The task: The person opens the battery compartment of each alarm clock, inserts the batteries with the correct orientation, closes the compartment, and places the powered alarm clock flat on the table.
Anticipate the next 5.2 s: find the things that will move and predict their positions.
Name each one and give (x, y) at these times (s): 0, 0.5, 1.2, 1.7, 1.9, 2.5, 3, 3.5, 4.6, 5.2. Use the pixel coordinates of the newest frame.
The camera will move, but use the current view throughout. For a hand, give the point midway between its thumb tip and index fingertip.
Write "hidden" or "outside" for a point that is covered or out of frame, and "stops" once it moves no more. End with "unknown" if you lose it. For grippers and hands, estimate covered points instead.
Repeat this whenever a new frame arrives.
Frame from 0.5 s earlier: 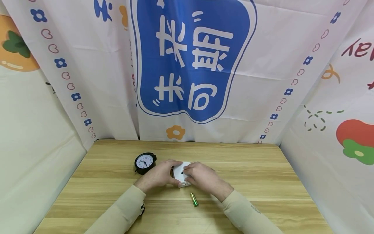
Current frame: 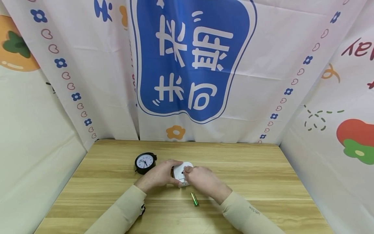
white battery compartment cover: (183, 180) (184, 177) (191, 170) (199, 164) (202, 164) (207, 166) (209, 169) stops
right hand: (183, 175) (181, 175) (188, 169) (197, 165) (201, 164) (206, 166) (207, 169) (204, 170) (191, 183) (187, 194)

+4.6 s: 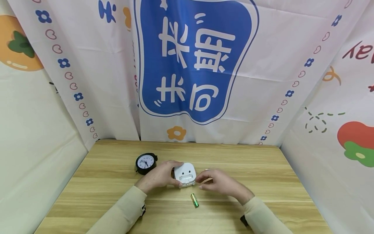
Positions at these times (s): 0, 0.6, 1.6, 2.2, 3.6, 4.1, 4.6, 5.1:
green and gold AA battery: (195, 200) (195, 200) (195, 201) (199, 199) (196, 178) (191, 176) (187, 177) (186, 177)
right hand: (192, 184) (188, 195) (188, 200) (194, 198) (191, 179) (187, 175) (183, 177) (183, 177)

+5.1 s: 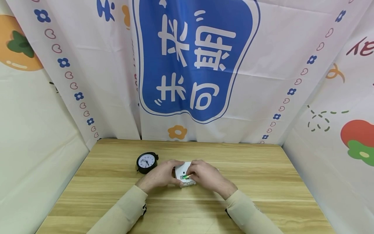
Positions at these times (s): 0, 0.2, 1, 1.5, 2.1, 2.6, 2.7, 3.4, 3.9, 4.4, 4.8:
right hand: (183, 176) (187, 175) (188, 176) (187, 176) (183, 177) (183, 177) (185, 175) (198, 167) (204, 169) stops

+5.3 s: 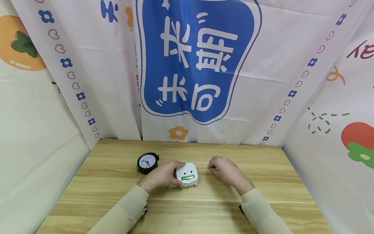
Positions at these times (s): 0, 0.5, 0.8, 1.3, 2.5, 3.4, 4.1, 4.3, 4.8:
white battery compartment cover: (207, 170) (199, 173) (194, 175) (187, 177) (184, 181) stops
right hand: (203, 170) (196, 173) (192, 175) (186, 177) (183, 179) stops

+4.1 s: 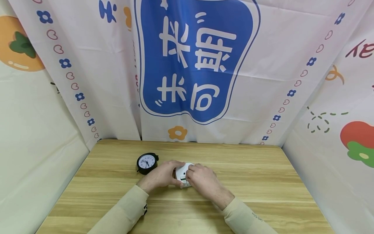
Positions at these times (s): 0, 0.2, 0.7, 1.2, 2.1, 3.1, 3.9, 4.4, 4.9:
white square alarm clock: (183, 174) (183, 174) (184, 174) (184, 174) (187, 175) (191, 170) (190, 168) (190, 166) (187, 158)
left hand: (179, 174) (179, 174) (179, 174) (179, 174) (179, 174) (181, 171) (177, 162) stops
right hand: (183, 178) (183, 178) (183, 180) (184, 180) (192, 168) (191, 166) (193, 163) (193, 161) (195, 156)

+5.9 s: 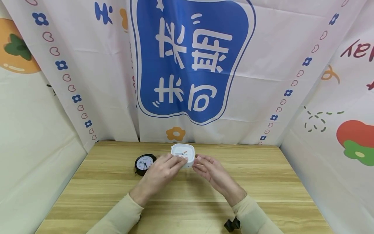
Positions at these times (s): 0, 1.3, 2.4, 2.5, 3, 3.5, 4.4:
white square alarm clock: (183, 155) (189, 161) (184, 170) (184, 168) (188, 167) (194, 167) hidden

